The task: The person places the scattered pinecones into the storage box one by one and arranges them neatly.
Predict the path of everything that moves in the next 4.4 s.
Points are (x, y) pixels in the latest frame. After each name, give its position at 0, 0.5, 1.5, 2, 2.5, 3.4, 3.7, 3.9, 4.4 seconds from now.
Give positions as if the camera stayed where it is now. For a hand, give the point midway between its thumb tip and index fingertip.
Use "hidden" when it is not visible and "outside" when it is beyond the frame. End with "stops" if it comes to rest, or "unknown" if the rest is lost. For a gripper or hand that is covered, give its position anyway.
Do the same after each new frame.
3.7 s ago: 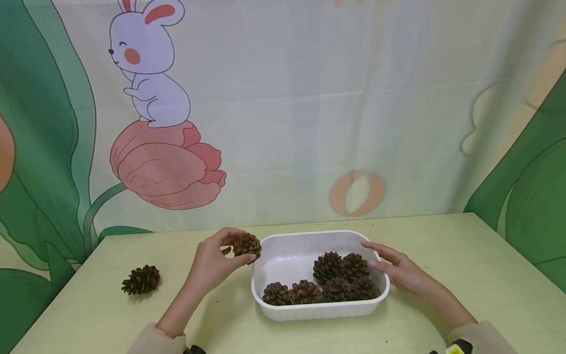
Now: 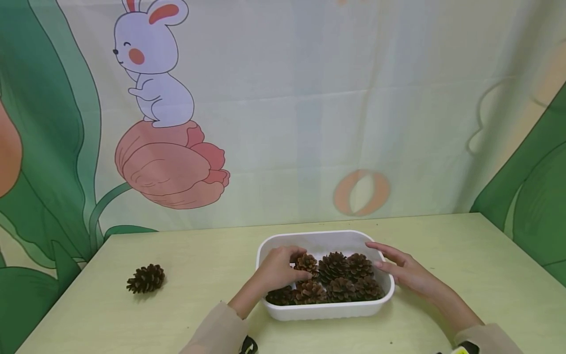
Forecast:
left hand: (307, 256) (301, 252) (263, 246) (237, 244) (212, 245) (159, 248) (151, 251) (147, 253) (149, 260)

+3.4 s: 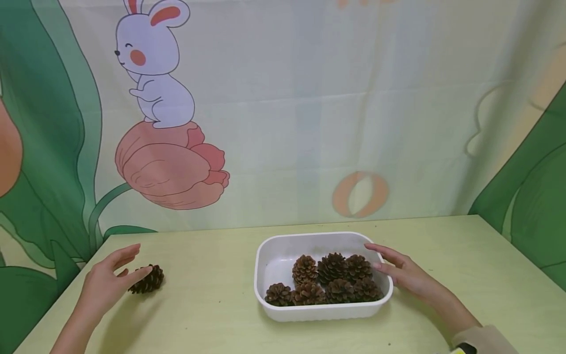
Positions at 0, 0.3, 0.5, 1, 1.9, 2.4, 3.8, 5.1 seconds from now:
dark brown pinecone: (148, 279) (148, 279) (148, 279) (148, 279) (151, 276) (156, 277) (206, 264) (266, 256)
left hand: (159, 249) (150, 251) (146, 254) (149, 260) (159, 264) (168, 261) (215, 249) (270, 245)

